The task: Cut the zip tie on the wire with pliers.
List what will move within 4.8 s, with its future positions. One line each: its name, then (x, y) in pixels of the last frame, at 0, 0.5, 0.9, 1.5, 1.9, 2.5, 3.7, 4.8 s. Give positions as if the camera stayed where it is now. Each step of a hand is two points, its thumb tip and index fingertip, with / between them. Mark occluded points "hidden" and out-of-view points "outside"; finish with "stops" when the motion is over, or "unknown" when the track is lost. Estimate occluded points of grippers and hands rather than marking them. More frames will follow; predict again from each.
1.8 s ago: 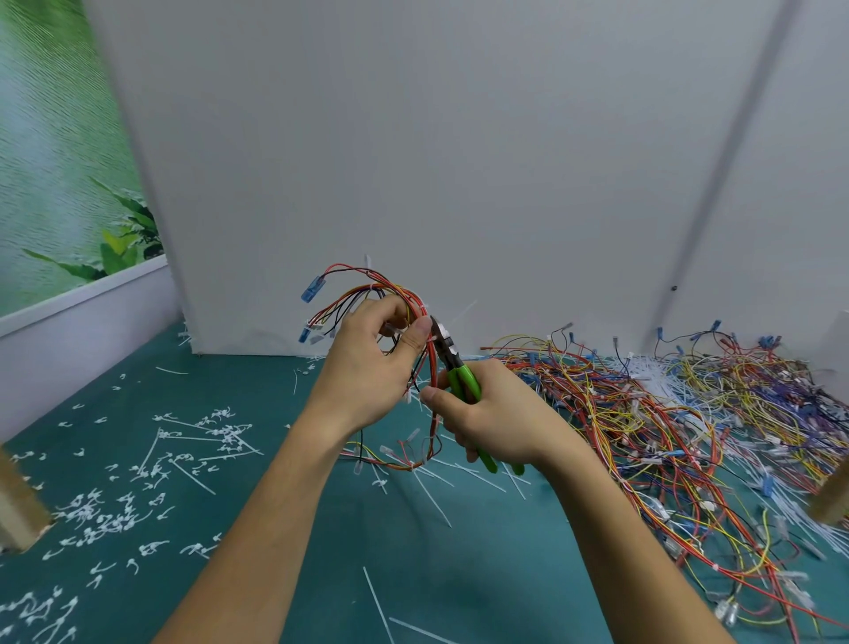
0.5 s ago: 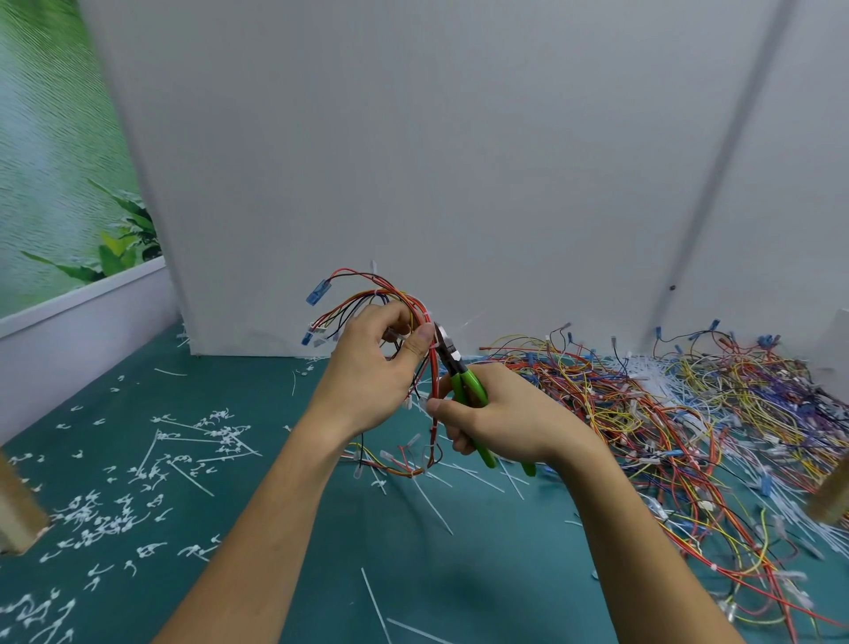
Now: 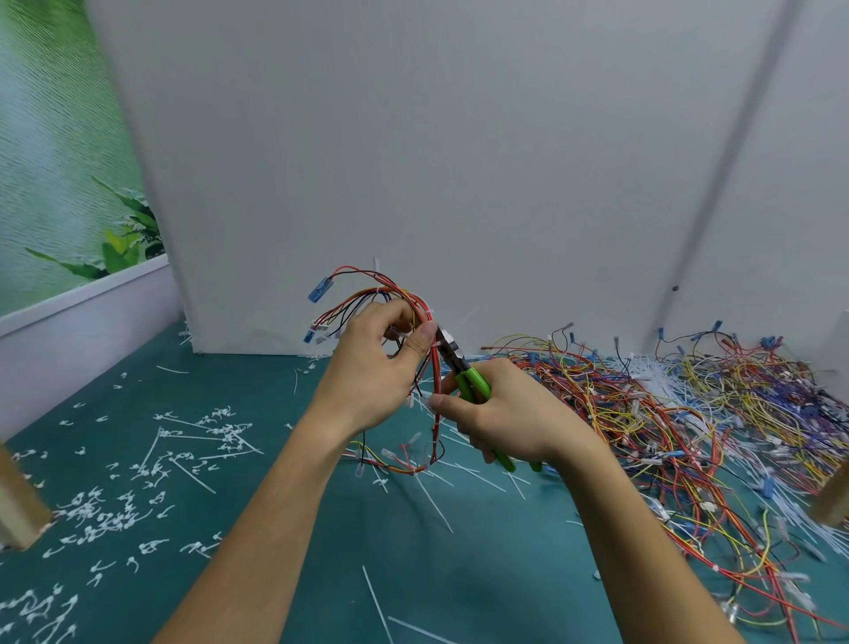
green-handled cutting pliers: (470, 380) (472, 380) (467, 380) (467, 381) (467, 381) (468, 379) (462, 374) (496, 337)
left hand: (431, 322)/(424, 341) (433, 322)/(427, 339) (431, 321)/(424, 341) (433, 323)/(426, 341) (433, 322)/(426, 341) (430, 320)/(425, 338) (416, 303)/(418, 314) (409, 292)/(409, 295)
right hand: (431, 395)/(444, 405) (432, 395)/(445, 405) (429, 393)/(446, 407) (430, 396)/(447, 410) (433, 394)/(452, 413) (431, 393)/(444, 405) (417, 384)/(433, 400) (445, 359)/(445, 353)

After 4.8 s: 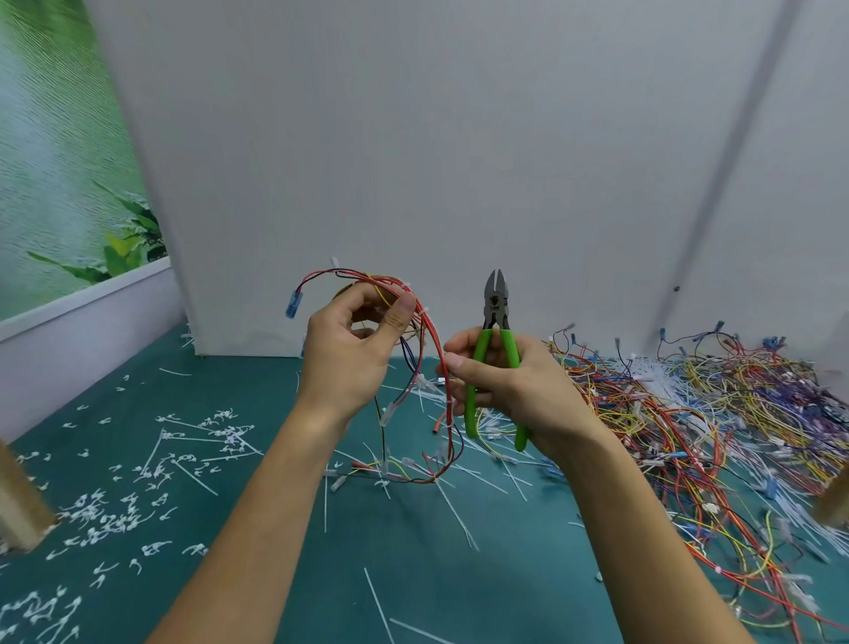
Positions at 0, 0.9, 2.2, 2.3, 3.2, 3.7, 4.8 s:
green-handled cutting pliers: (496, 339) (515, 336) (521, 333) (519, 335) (548, 326) (498, 367) (554, 357)
red and multicolored wire harness: (424, 319) (472, 372) (446, 392) (445, 392) (421, 348) (378, 302) (372, 336)
left hand: (409, 294)/(409, 297) (472, 355)/(459, 373) (436, 343)/(445, 357) (439, 345)/(451, 361) (385, 301)/(394, 310) (326, 283)/(335, 294) (356, 301)/(372, 301)
right hand: (446, 361)/(445, 355) (466, 338)/(458, 326) (461, 350)/(480, 331) (460, 351)/(482, 333) (491, 332)/(513, 322) (462, 405)/(461, 376) (523, 355)/(522, 343)

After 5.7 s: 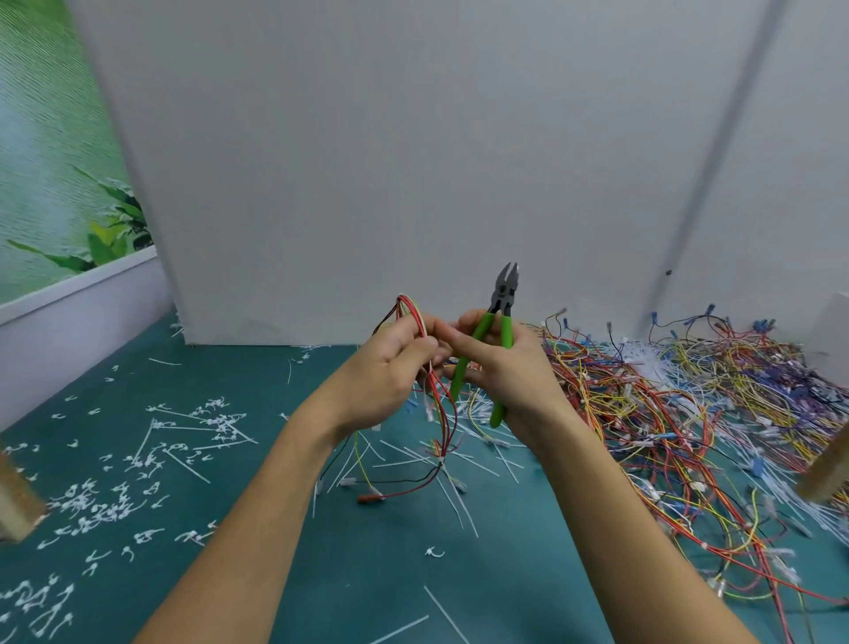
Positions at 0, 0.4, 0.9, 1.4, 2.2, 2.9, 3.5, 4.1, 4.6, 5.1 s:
green-handled cutting pliers: (495, 328) (501, 315) (508, 319) (480, 354) (463, 354) (470, 359) (489, 342) (470, 352) (473, 346) (463, 349)
red and multicolored wire harness: (427, 359) (433, 346) (432, 346) (407, 328) (419, 338) (424, 342) (427, 345) (428, 347) (402, 333) (412, 339)
left hand: (435, 337)/(459, 344) (435, 337)/(443, 336) (429, 330)/(434, 319) (399, 314)/(400, 287) (413, 322)/(413, 296) (418, 329)/(420, 304) (426, 329)/(428, 308) (427, 332)/(430, 316) (398, 315)/(398, 302) (404, 322)/(406, 308)
right hand: (444, 335)/(453, 329) (466, 329)/(467, 326) (503, 334)/(493, 321) (477, 366)/(464, 356) (451, 366)/(443, 375) (454, 368)/(447, 377) (459, 341)/(450, 361) (433, 348)/(447, 373) (449, 354)/(435, 351) (431, 343)/(436, 374)

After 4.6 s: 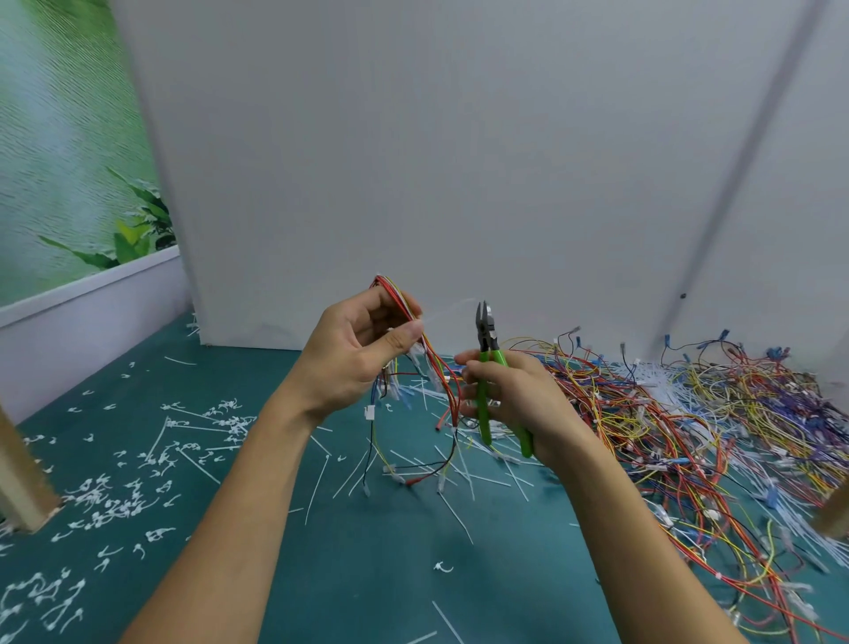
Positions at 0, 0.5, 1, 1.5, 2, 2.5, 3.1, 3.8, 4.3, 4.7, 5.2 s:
green-handled cutting pliers: (491, 361) (482, 364) (473, 371) (486, 368) (477, 373) (474, 376) (472, 377) (468, 378) stops
red and multicolored wire harness: (424, 345) (432, 352) (438, 360) (433, 354) (435, 357) stops
left hand: (421, 327)/(422, 314) (426, 335)/(429, 320) (434, 339)/(437, 325) (426, 333)/(429, 321) (428, 333)/(431, 322) (432, 333)/(434, 320) (434, 337)/(436, 323) (435, 335)/(438, 322) (437, 334)/(442, 319) stops
right hand: (466, 367)/(452, 364) (451, 356)/(455, 388) (436, 359)/(451, 398) (446, 359)/(473, 398) (438, 361)/(454, 408) (437, 362)/(446, 409) (438, 365)/(447, 402) (434, 362)/(457, 406) (434, 363)/(461, 402) stops

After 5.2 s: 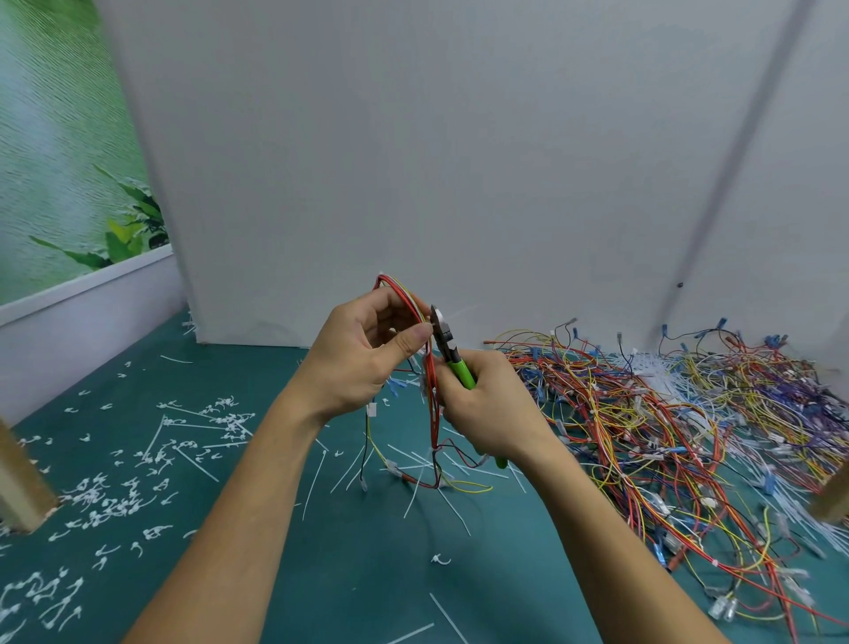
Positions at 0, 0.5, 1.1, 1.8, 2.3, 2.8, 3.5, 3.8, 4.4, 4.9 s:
green-handled cutting pliers: (458, 368) (459, 365) (461, 367) (467, 376) (468, 379) (470, 379) (472, 377) (473, 377) (472, 376) (464, 368)
right hand: (427, 356)/(457, 394) (428, 351)/(444, 387) (428, 355)/(444, 385) (439, 376)/(442, 406) (438, 378)/(445, 410) (440, 375)/(460, 414) (447, 379)/(463, 407) (442, 377)/(461, 406) (438, 372)/(455, 404) (428, 357)/(458, 400)

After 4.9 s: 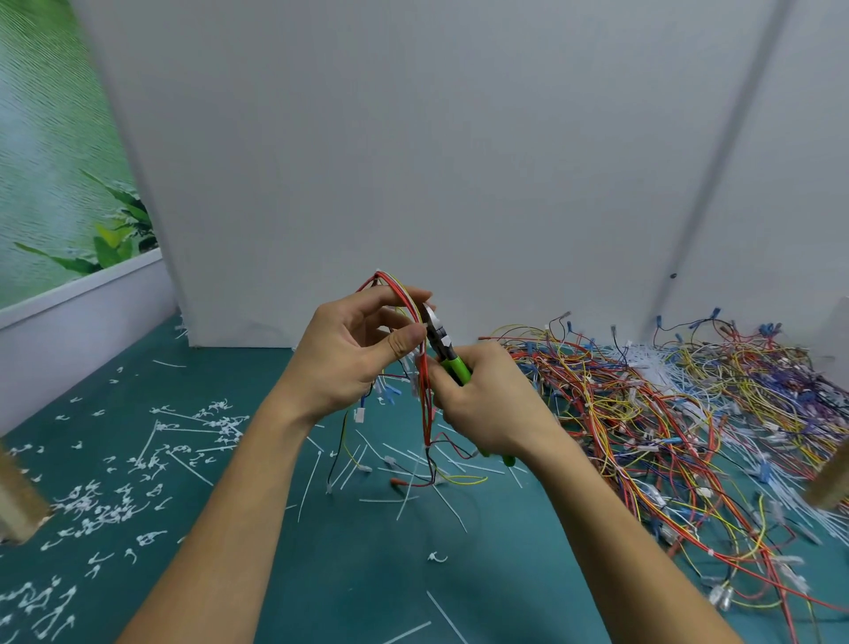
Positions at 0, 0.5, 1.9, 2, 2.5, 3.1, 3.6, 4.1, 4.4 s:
green-handled cutting pliers: (455, 365) (455, 363) (471, 363) (473, 365) (506, 340) (477, 354) (481, 345) (487, 340) (489, 338)
red and multicolored wire harness: (422, 353) (424, 347) (427, 343) (428, 344) (433, 342) (404, 293) (426, 323) (381, 291) (374, 320)
left hand: (427, 325)/(432, 293) (433, 310)/(434, 299) (426, 317)/(424, 295) (427, 317)/(425, 294) (426, 313)/(419, 302) (383, 277)/(377, 273) (442, 320)/(453, 286) (436, 309)/(440, 301) (447, 326)/(453, 326)
right hand: (419, 355)/(451, 397) (417, 349)/(441, 380) (433, 361)/(461, 401) (431, 361)/(467, 401) (456, 321)/(466, 362) (435, 349)/(437, 377) (447, 336)/(429, 349) (448, 327)/(442, 339) (458, 323)/(445, 340)

